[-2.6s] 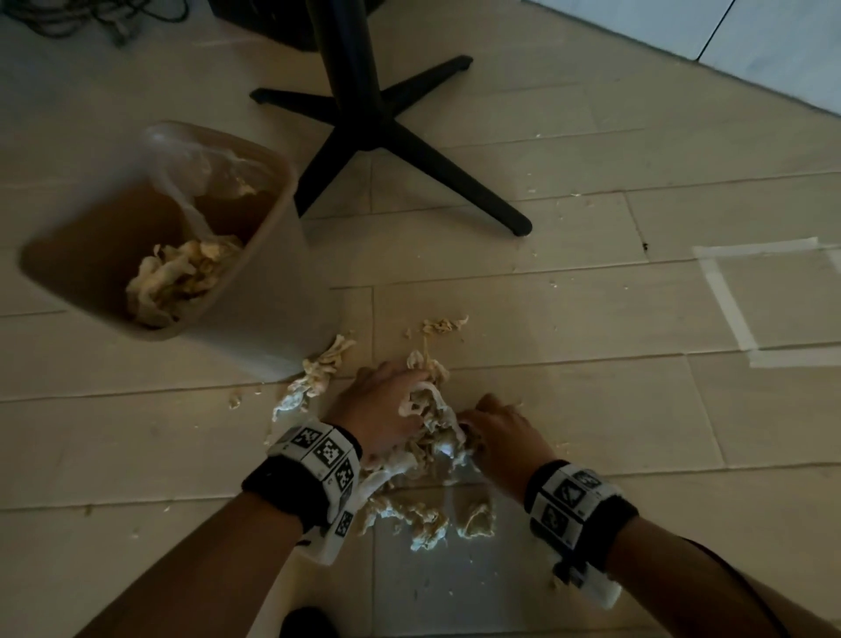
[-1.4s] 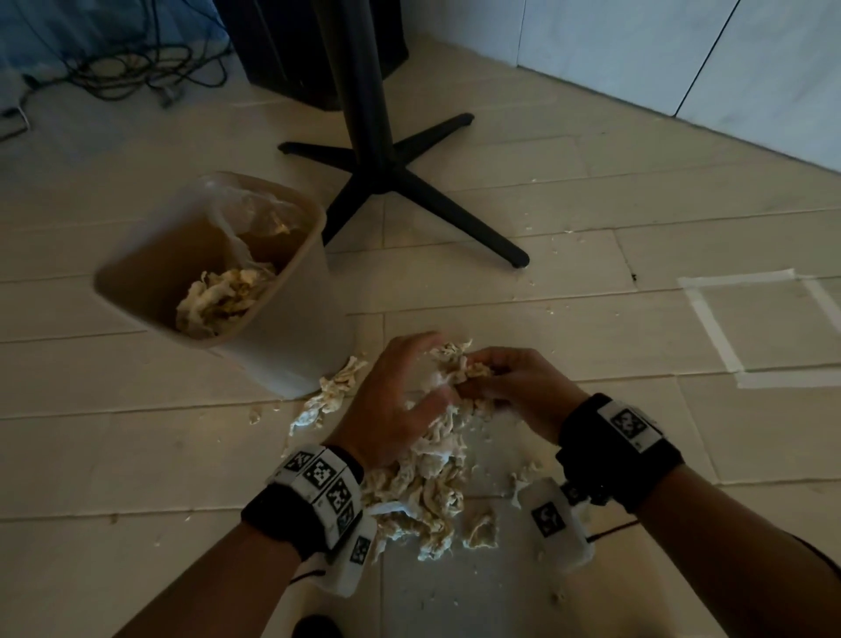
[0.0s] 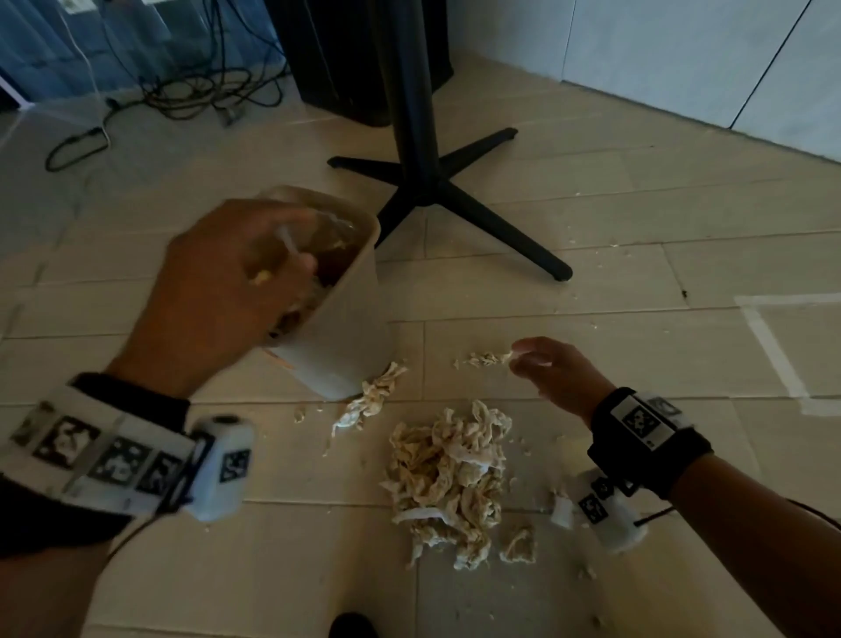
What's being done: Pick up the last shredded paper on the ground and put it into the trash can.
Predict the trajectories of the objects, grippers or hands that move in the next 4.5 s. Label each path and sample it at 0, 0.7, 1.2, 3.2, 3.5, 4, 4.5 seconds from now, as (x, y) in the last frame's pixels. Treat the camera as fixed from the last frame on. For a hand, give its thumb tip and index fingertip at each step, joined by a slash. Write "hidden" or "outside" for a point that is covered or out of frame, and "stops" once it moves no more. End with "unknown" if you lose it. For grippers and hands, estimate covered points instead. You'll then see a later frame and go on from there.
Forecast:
large bunch of shredded paper: (449, 460) (449, 460) (449, 454) (255, 187) (301, 275) (285, 290) (285, 290)
left hand: (310, 253)/(310, 213) (407, 428)/(408, 378) (403, 426)/(427, 382) (264, 148)/(262, 126) (313, 302)/(326, 240) (374, 417)/(375, 402) (438, 465)/(429, 429)
right hand: (511, 362)/(509, 350) (484, 375)/(463, 342) (455, 420)/(458, 411) (488, 413)/(485, 407) (483, 420)/(486, 406) (465, 390)/(461, 363) (458, 405)/(446, 374)

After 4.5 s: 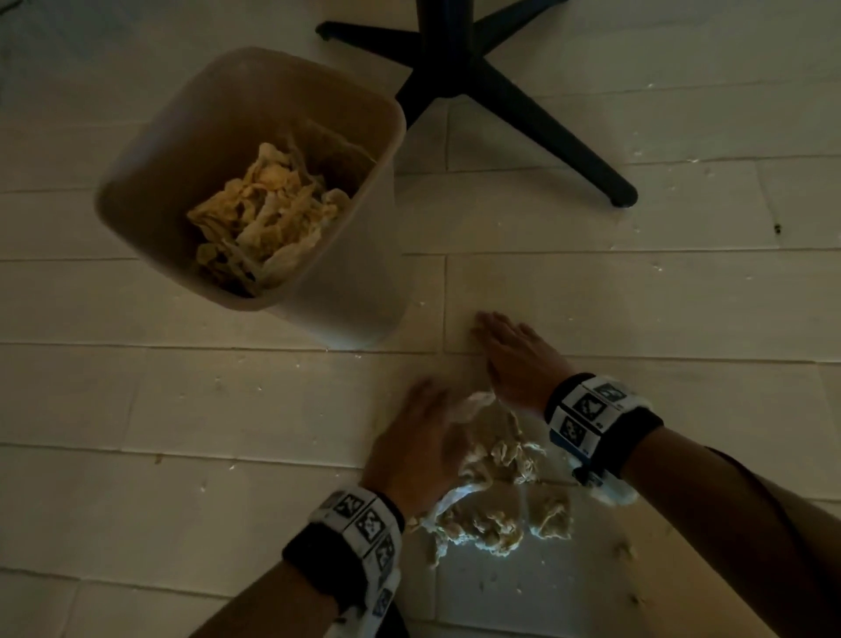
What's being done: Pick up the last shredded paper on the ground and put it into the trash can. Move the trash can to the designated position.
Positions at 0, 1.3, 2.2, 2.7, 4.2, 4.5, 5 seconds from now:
small wad of shredded paper: (489, 500) (486, 496) (540, 442) (565, 452) outside (283, 235) (283, 235)
left hand: (464, 431)/(452, 387) (463, 525)/(449, 409) (510, 444)/(527, 390) (546, 468)/(532, 404) (249, 58)/outside (298, 146)/(278, 82) (468, 392)/(455, 334)
right hand: (488, 362)/(474, 323) (513, 561)/(495, 422) (535, 461)/(509, 428) (548, 434)/(541, 427) (611, 348)/(584, 337) (640, 363)/(616, 350) (572, 420)/(565, 370)

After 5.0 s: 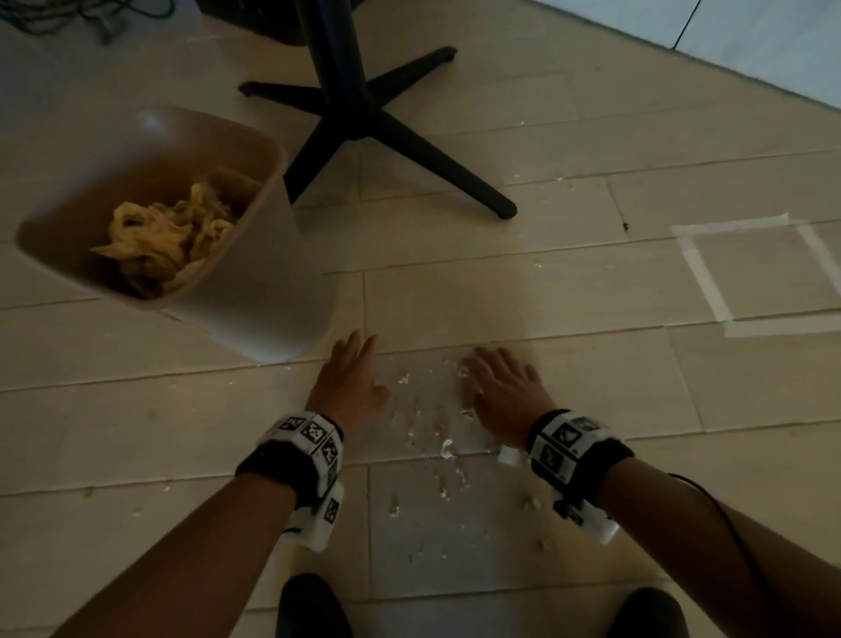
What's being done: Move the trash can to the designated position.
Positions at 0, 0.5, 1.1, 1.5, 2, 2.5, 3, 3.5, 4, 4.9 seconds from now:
pinch of tiny paper scraps: (447, 441) (452, 423) (452, 449) (460, 469) (479, 469) (481, 464) (470, 473) (470, 473) (484, 465) (481, 473)
left hand: (386, 384)/(374, 337) (422, 387)/(403, 348) (345, 407)/(312, 377) (442, 449)/(426, 400) (466, 454)/(463, 420) (458, 486)/(455, 448) (411, 465)/(418, 431) (377, 496)/(389, 480) (452, 481)/(464, 465) (447, 461)/(472, 433)
right hand: (475, 396)/(468, 356) (478, 378)/(466, 336) (513, 398)/(515, 365) (490, 451)/(482, 410) (496, 409)/(490, 383) (507, 476)/(498, 439) (539, 495)/(526, 460) (554, 499)/(546, 483) (515, 489)/(509, 470) (516, 472)/(494, 452)

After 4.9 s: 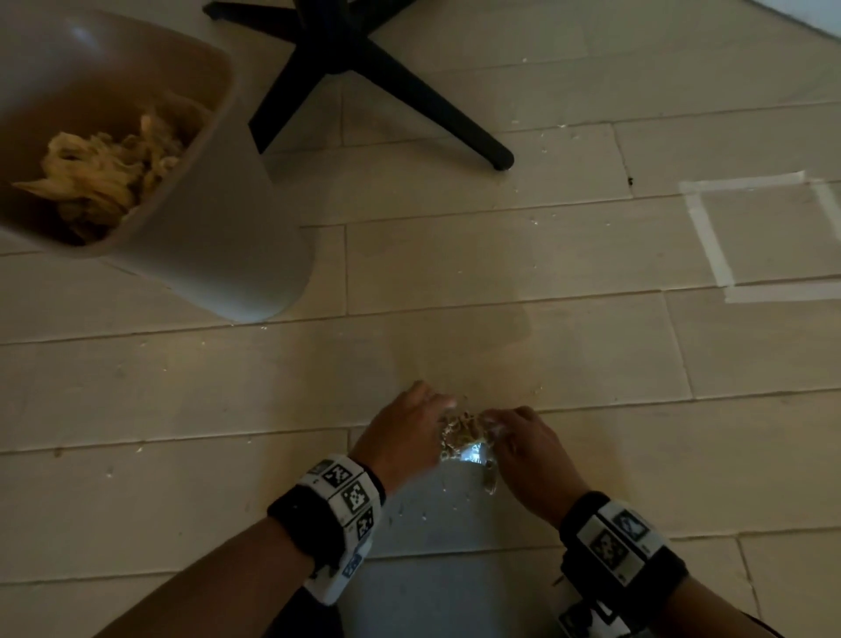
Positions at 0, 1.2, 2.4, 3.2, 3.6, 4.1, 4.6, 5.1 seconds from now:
pinch of tiny paper scraps: (464, 438) (475, 448) outside (109, 151) hidden hidden hidden hidden
left hand: (429, 426)/(456, 397) (472, 446)/(488, 414) outside (113, 140)/(126, 91) (336, 282)/(348, 251) (436, 412)/(460, 374) (402, 484)/(442, 435) (411, 482)/(451, 433)
right hand: (499, 437)/(479, 417) (480, 453)/(471, 448) outside (144, 113)/(159, 107) (374, 194)/(371, 200) (495, 406)/(488, 374) (503, 486)/(489, 436) (502, 482)/(483, 437)

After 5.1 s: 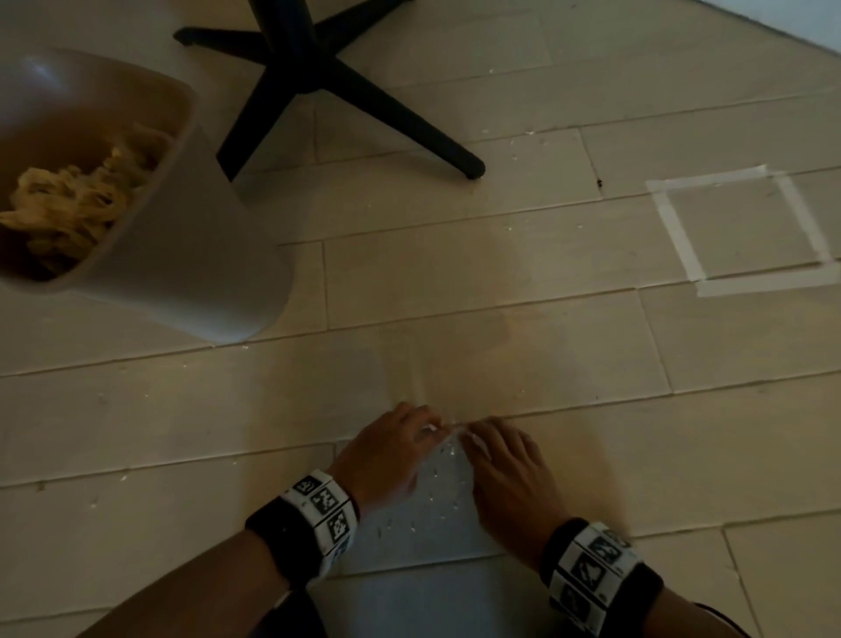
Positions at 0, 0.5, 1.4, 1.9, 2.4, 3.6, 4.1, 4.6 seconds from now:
beige plastic trash can: (121, 200) (121, 200) (121, 200) (121, 200) (121, 200) (121, 200) (85, 217) hidden
left hand: (398, 493)/(436, 441) (402, 457)/(422, 413) (441, 448)/(449, 424) (447, 487)/(450, 476) (408, 416)/(404, 421) outside (186, 426)/(157, 384) unknown
right hand: (487, 488)/(468, 444) (489, 481)/(478, 445) (477, 446)/(472, 449) (489, 428)/(481, 427) (485, 419)/(479, 419) (70, 183)/(166, 151) (134, 226)/(146, 202) unknown

